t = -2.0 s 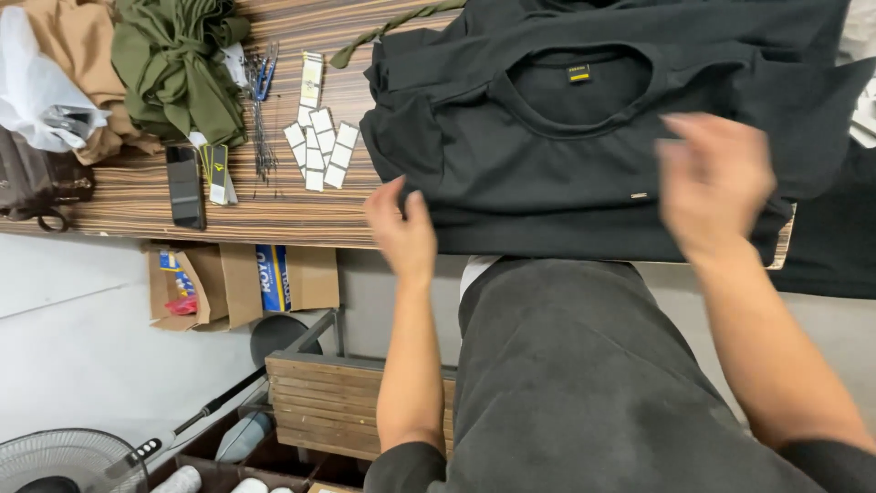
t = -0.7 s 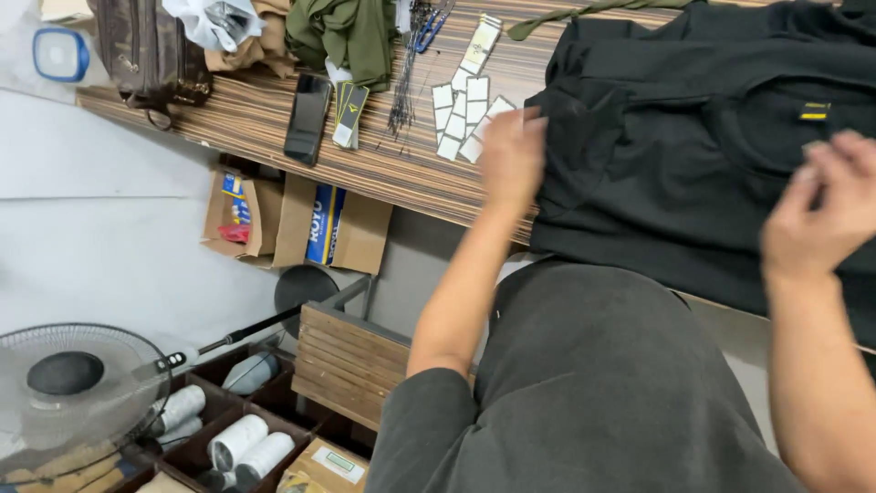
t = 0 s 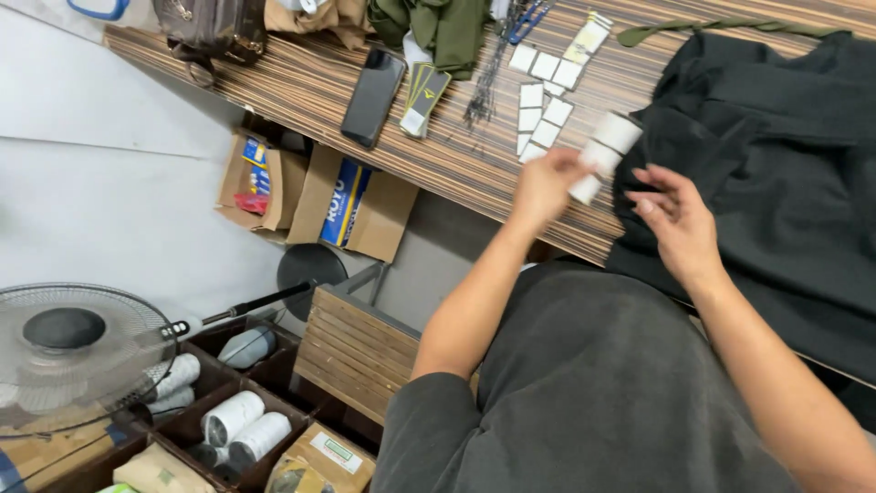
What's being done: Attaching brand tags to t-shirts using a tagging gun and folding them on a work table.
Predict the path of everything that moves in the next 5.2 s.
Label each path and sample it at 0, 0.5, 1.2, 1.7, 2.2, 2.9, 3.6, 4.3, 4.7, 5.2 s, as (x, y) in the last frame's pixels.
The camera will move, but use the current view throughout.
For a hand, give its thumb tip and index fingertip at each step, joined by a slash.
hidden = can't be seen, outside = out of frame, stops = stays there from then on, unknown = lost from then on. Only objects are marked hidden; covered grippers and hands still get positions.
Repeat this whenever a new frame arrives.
tag card with three white stickers: (604, 157) (602, 203) (574, 196) (562, 176) (605, 210) hidden hidden hidden hidden hidden
black and yellow barcode hang tag: (426, 101) (427, 96) (413, 100) (542, 159) (618, 182) (597, 207) (600, 221) (625, 237) (643, 253) (667, 269)
left hand: (595, 167)/(586, 162) (427, 110)/(398, 98) (398, 106)/(397, 119) (522, 164)/(519, 169) (568, 117)/(546, 79) (493, 120)/(484, 120) (469, 111)/(464, 102) (417, 90)/(425, 95) (416, 71)/(424, 73) (430, 137)/(443, 143)
right hand: (642, 203)/(651, 171) (608, 189)/(606, 184) (580, 180)/(578, 178) (585, 157)/(570, 160) (630, 164)/(622, 162) (598, 186)/(597, 184) (598, 204)/(597, 199) (624, 221)/(619, 214) (642, 238)/(637, 232) (669, 253)/(662, 248)

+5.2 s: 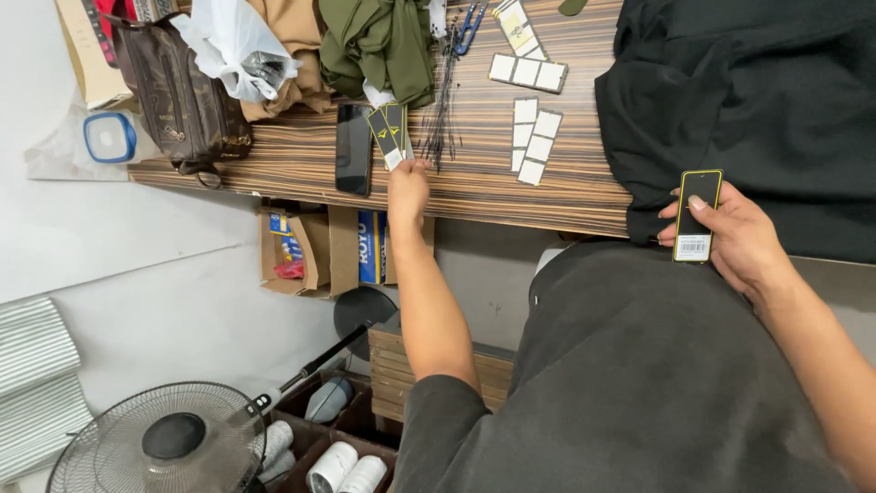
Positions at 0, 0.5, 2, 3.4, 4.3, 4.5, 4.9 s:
black and yellow barcode hang tag: (697, 215) (694, 214) (691, 206) (686, 199) (715, 207) (743, 201) (784, 205)
thin black tag fastener string: hidden hidden (460, 150) (456, 197) (678, 175) (674, 153) (732, 129)
left hand: (416, 164)/(431, 164) (443, 159)/(447, 174) (459, 154)/(471, 169) (470, 211)/(461, 216) (672, 173)/(664, 162) (664, 155)/(659, 144) (715, 138)/(702, 134)
right hand: (691, 199)/(683, 195) (687, 198)/(680, 193) (684, 191)/(679, 185) (675, 185)/(672, 178) (714, 189)/(700, 180) (754, 176)/(735, 169) (803, 180)/(776, 176)

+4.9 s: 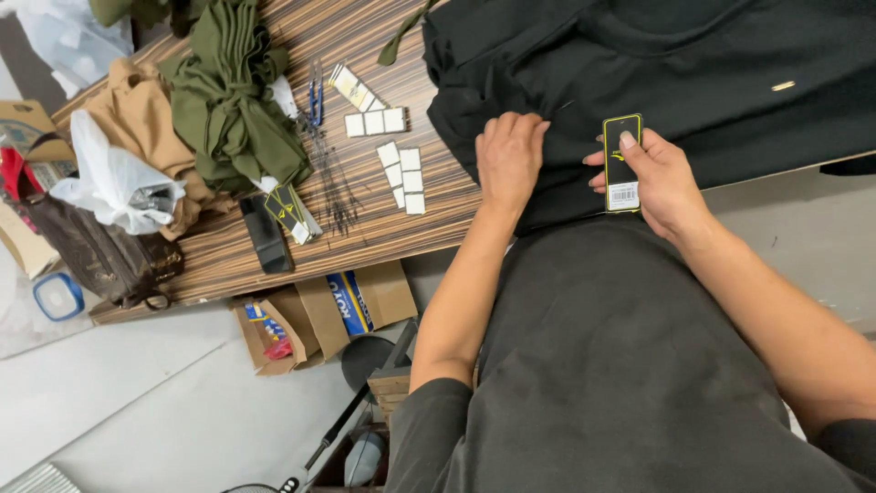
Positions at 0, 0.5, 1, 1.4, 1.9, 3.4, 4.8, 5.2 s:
black and yellow barcode hang tag: (623, 163) (668, 148) (711, 144) (724, 140) (736, 135) (721, 140) stops
thin black tag fastener string: (557, 112) (639, 130) (700, 125) (737, 109) (749, 105) (732, 104) stops
left hand: (546, 124)/(537, 123) (627, 146)/(623, 149) (692, 142)/(679, 157) (715, 133)/(701, 150) (733, 130)/(716, 146) (722, 116)/(712, 117) (729, 118)/(701, 146) (719, 116)/(697, 146)
right hand: (625, 137)/(607, 140) (665, 130)/(648, 127) (715, 119)/(693, 122) (730, 119)/(709, 124) (741, 117)/(719, 123) (712, 119)/(702, 109) (724, 114)/(710, 99) (722, 115)/(707, 100)

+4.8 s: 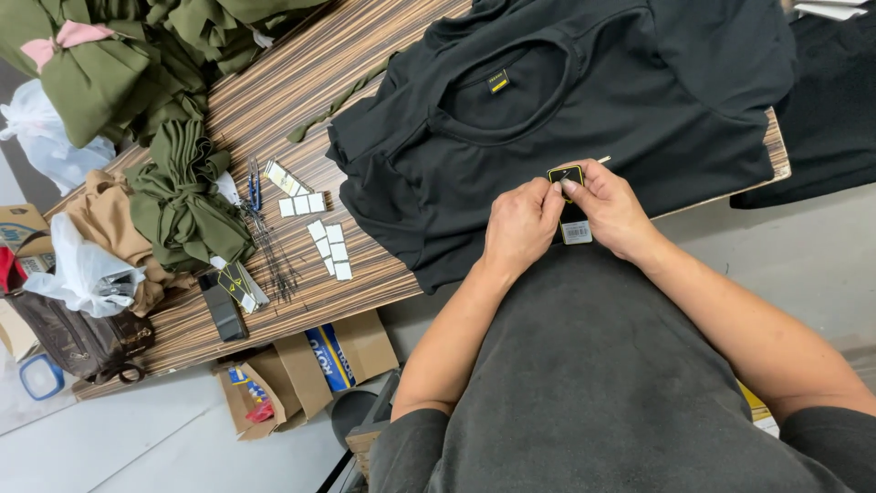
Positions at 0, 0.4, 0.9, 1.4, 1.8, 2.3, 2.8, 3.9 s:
black and yellow barcode hang tag: (571, 204) (571, 203) (568, 204) (564, 201) (549, 189) (545, 178) (546, 157) (534, 142)
thin black tag fastener string: (561, 179) (559, 179) (556, 180) (545, 171) (535, 158) (527, 117) (525, 85) (514, 83)
left hand: (556, 186)/(545, 209) (548, 186)/(542, 209) (552, 187)/(542, 212) (535, 177)/(529, 197) (530, 162)/(523, 174) (516, 168)/(508, 166) (481, 167)/(472, 145) (483, 109)/(472, 107)
right hand: (567, 179)/(555, 168) (568, 179)/(557, 168) (570, 191)/(561, 158) (556, 178)/(541, 155) (542, 168)/(525, 145) (531, 137)/(514, 126) (518, 103)/(509, 92) (497, 89)/(505, 86)

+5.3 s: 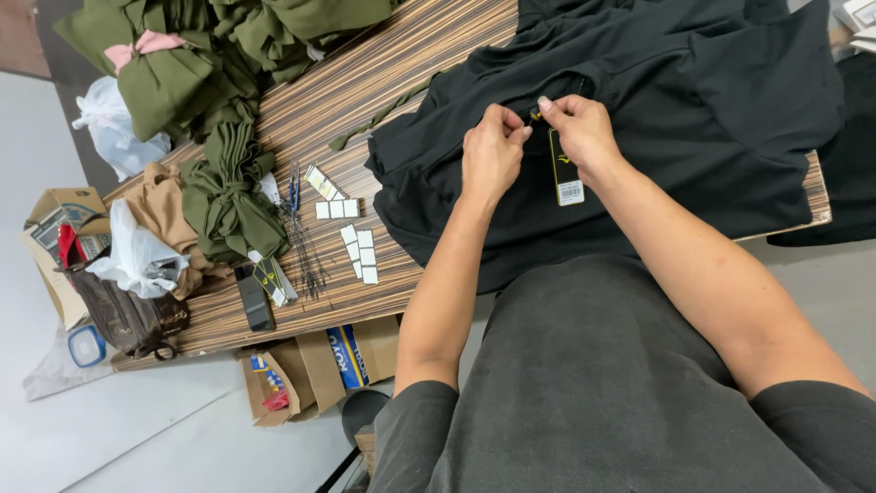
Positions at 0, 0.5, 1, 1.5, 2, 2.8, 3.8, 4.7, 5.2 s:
black and yellow barcode hang tag: (565, 166) (566, 168) (567, 171) (570, 174) (570, 178) stops
thin black tag fastener string: (545, 108) (540, 114) (538, 118) (550, 116) (562, 109) (564, 107) (563, 114) stops
left hand: (526, 130)/(517, 128) (531, 128)/(524, 122) (530, 133)/(524, 126) (549, 114)/(547, 105) (552, 104)/(550, 102) (558, 92)/(560, 101) (554, 106)/(554, 116) (554, 106)/(554, 115) (557, 114)/(559, 121)
right hand: (541, 101)/(542, 115) (535, 112)/(540, 117) (535, 121)/(539, 122) (541, 117)/(542, 125) (576, 117)/(576, 109) (564, 116)/(552, 136) stops

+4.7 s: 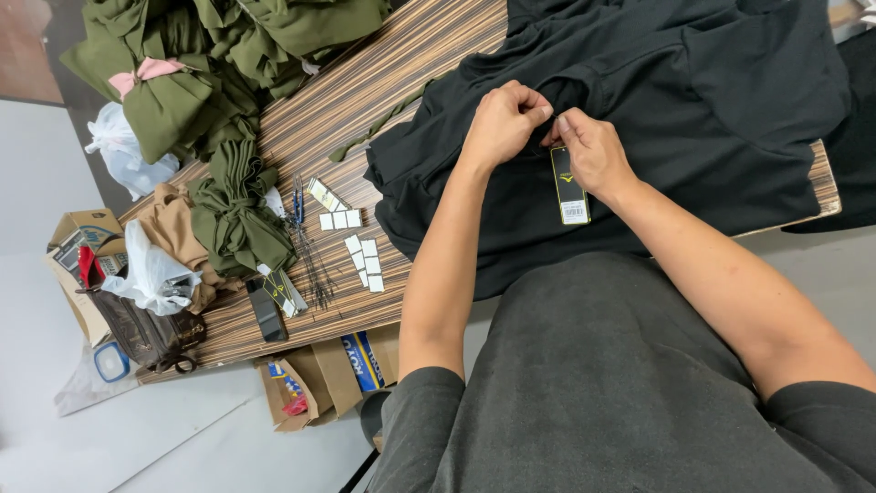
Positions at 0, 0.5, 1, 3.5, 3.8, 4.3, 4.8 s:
black t-shirt with yellow neck label: (595, 157) (594, 159) (588, 170) outside outside stops
crumpled black t-shirt: (575, 14) (575, 14) (575, 14) (575, 14) (575, 14) (575, 14) (577, 188)
left hand: (546, 108)/(547, 116) (550, 116)/(552, 123) (461, 148)/(460, 139) outside/(852, 200) (831, 318)/(803, 321) (662, 314)/(658, 311) (508, 288)/(498, 278)
right hand: (559, 117)/(549, 139) (557, 119)/(549, 139) (638, 128)/(650, 91) outside outside (761, 123)/(781, 95) (806, 260)/(777, 274)

